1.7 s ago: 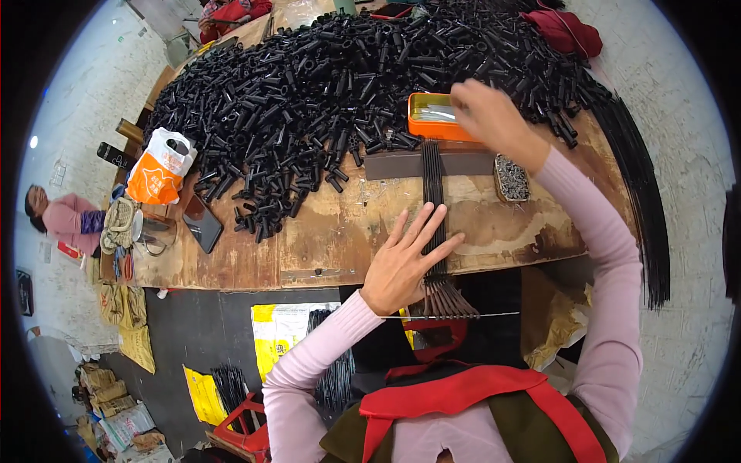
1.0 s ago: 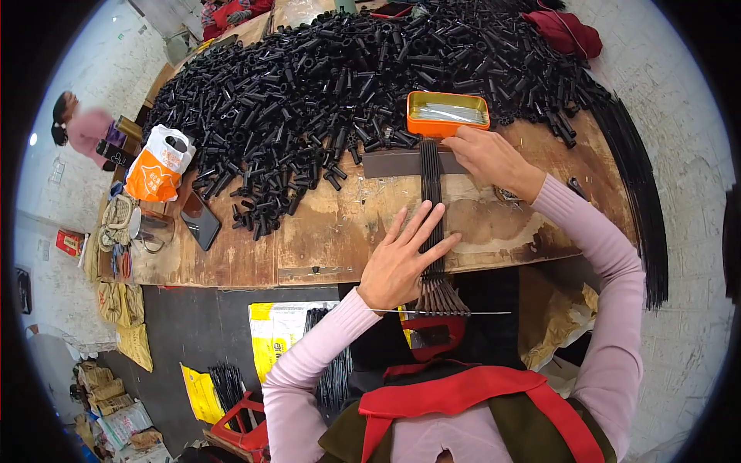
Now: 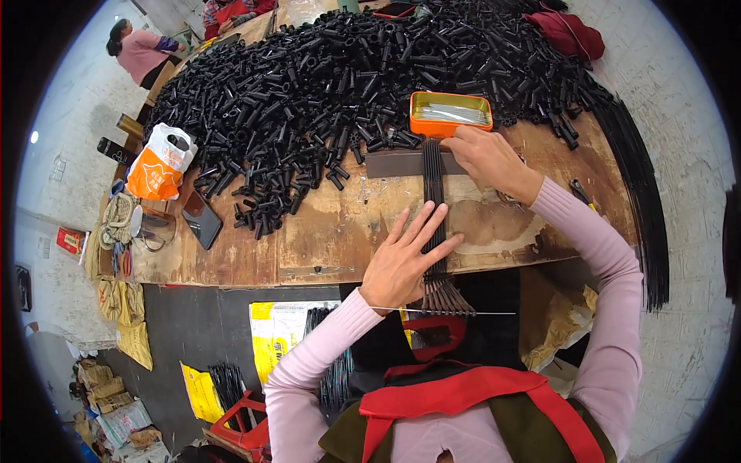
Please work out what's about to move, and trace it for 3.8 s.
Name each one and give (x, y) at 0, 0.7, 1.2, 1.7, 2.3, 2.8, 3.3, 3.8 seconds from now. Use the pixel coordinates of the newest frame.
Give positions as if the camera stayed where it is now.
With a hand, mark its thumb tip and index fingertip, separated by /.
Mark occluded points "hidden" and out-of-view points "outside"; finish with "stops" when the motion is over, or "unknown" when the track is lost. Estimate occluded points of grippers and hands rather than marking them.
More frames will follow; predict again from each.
bundle of black umbrella ribs: (435, 229) (435, 230) (438, 229) (437, 226) (433, 270) stops
thin metal wire: (445, 311) (449, 309) (455, 300) (446, 294) (428, 385) (421, 393) stops
thin metal wire: hidden hidden hidden hidden (441, 142) (439, 146) (436, 146) (427, 147)
left hand: (416, 268)/(458, 235) (421, 270)/(458, 234) (431, 274)/(460, 234) (430, 268)/(466, 234) (414, 270)/(458, 245) stops
right hand: (459, 153)/(448, 143) (449, 146)/(441, 136) (467, 143)/(464, 138) (459, 107)/(458, 106) (471, 153)/(455, 143) (474, 156)/(453, 143) (472, 154)/(451, 142) (453, 147)/(443, 138)

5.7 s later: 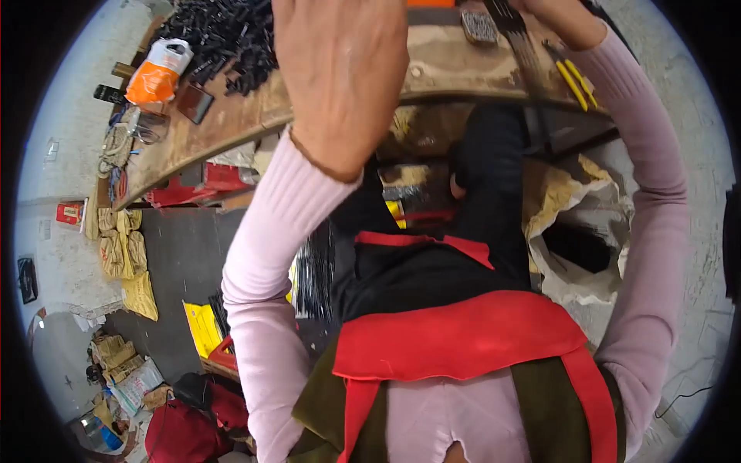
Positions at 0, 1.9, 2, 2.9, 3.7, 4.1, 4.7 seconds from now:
bundle of black umbrella ribs: (527, 64) (421, 127) (423, 128) (427, 214) (424, 232) stops
black plastic umbrella runner: hidden hidden (328, 29) (350, 51) (340, 159) stops
left hand: outside (309, 26)/(322, 4) (319, 39)/(334, 21) (395, 58)/(402, 46) (356, 149)/(362, 143) (353, 147)/(362, 141) (361, 146)/(360, 129)
right hand: outside (414, 135)/(407, 132) (416, 134)/(409, 132) (408, 169)/(403, 168) (402, 188)/(396, 186) stops

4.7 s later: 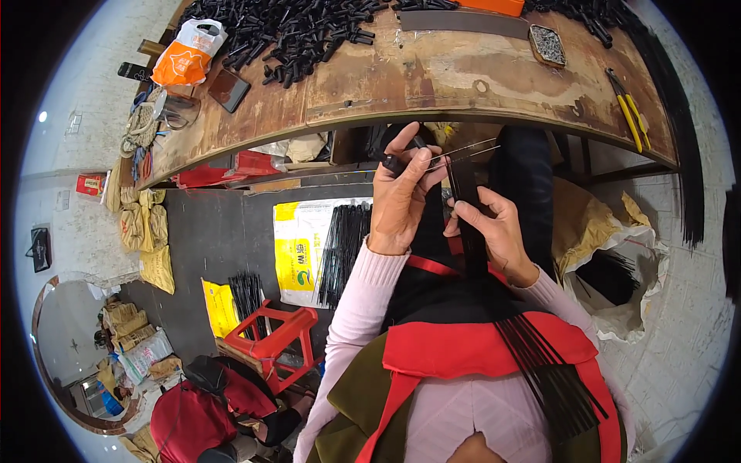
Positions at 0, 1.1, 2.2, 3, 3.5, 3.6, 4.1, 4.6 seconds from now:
black plastic umbrella runner: (394, 164) (393, 170) (397, 175) (405, 177) (400, 171) (399, 141) (440, 124) (437, 126)
small black plastic notch cap: (419, 144) (429, 146) (434, 149) (434, 148) (439, 145) (441, 148) hidden hidden
left hand: (419, 153)/(419, 132) (423, 156)/(428, 139) (432, 170)/(432, 149) (429, 168)/(445, 156) (403, 142)/(423, 127) (414, 110)/(437, 100) (439, 134)/(435, 119) (442, 127)/(441, 121)
right hand: (458, 206)/(451, 204) (455, 206)/(449, 205) (462, 191)/(454, 187) (458, 193)/(450, 191) (459, 192)/(443, 177) (460, 194)/(443, 175) (465, 194)/(449, 169) (462, 193)/(447, 169)

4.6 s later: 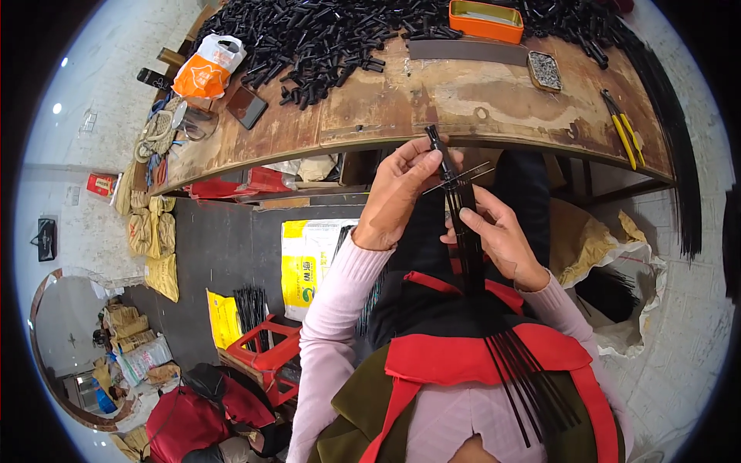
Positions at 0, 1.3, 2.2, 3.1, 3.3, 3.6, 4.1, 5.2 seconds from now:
bundle of black umbrella ribs: (472, 269) (474, 268) (472, 269) (432, 212) (434, 201) (429, 196) (419, 200) (422, 189)
black plastic umbrella runner: (440, 150) (442, 149) (434, 157) (421, 135) (417, 130) (410, 129) (396, 138) (404, 133)
left hand: (444, 152)/(444, 145) (442, 154)/(446, 144) (439, 184)/(419, 136) (427, 172)/(427, 150) (419, 162)/(425, 143) (412, 160)/(419, 143) (408, 175)/(407, 147) (416, 171)/(414, 142)
right hand: (462, 213)/(450, 190) (465, 208)/(451, 187) (462, 208)/(444, 191) (446, 200)/(443, 184) (447, 191)/(441, 178) (444, 187)/(437, 176) (428, 190)/(424, 182) (437, 183)/(431, 175)

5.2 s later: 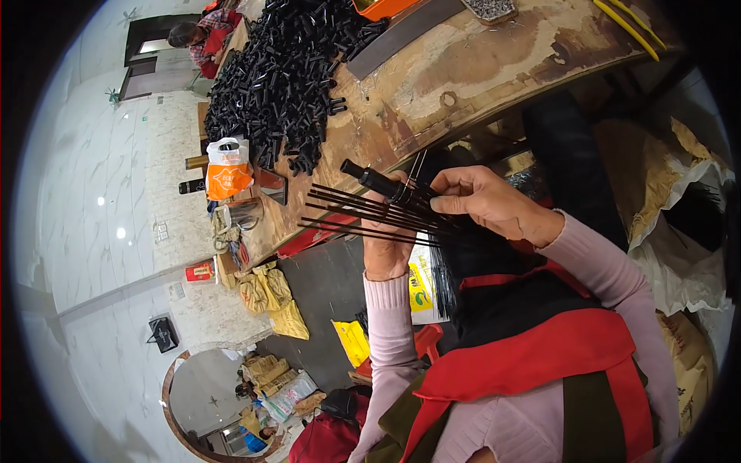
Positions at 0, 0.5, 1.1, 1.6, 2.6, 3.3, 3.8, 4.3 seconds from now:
bundle of black umbrella ribs: (419, 220) (415, 229) (416, 226) (423, 228) (412, 205) (419, 221) (434, 212) (424, 222)
black plastic umbrella runner: (373, 179) (370, 182) (379, 177) (380, 177) (380, 154) (381, 174) (395, 142) (388, 158)
left hand: (397, 213)/(392, 176) (387, 202)/(391, 179) (394, 206)/(399, 176) (396, 203)/(396, 176) (390, 175)/(400, 156) (401, 195)/(401, 174) (380, 194)/(412, 165) (428, 200)/(412, 189)
right hand: (432, 206)/(427, 197) (431, 215)/(427, 209) (434, 215)/(432, 208) (434, 214)/(432, 207) (425, 193)/(426, 188) (432, 203)/(429, 198) (444, 203)/(442, 192) (440, 211)/(439, 197)

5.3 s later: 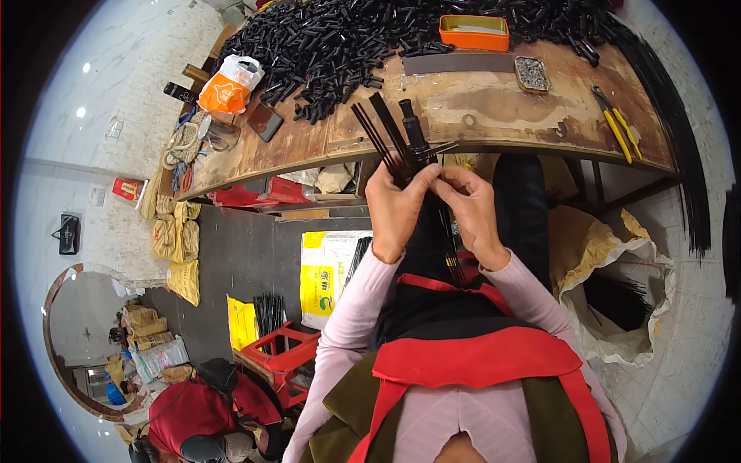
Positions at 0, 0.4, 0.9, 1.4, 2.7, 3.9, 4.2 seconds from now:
bundle of black umbrella ribs: (421, 194) (419, 192) (426, 192) (430, 192) (427, 198) (452, 198) (463, 197)
black plastic umbrella runner: (413, 128) (415, 125) (420, 127) (427, 133) (423, 142) (456, 166) (472, 170)
yellow-handled pliers: (616, 123) (616, 123) (616, 123) (616, 123) (616, 123) (610, 110) (575, 197)
left hand: (434, 167)/(425, 161) (434, 166)/(426, 154) (439, 169)/(434, 162) (451, 174)/(449, 164) (451, 183)/(450, 171) (475, 206)/(474, 184) (495, 203)/(494, 197)
right hand: (433, 181)/(432, 174) (436, 183)/(436, 175) (438, 184)/(444, 175) (453, 187)/(455, 175) (448, 194)/(446, 190) (609, 129)/(619, 116) (568, 210)/(554, 202)

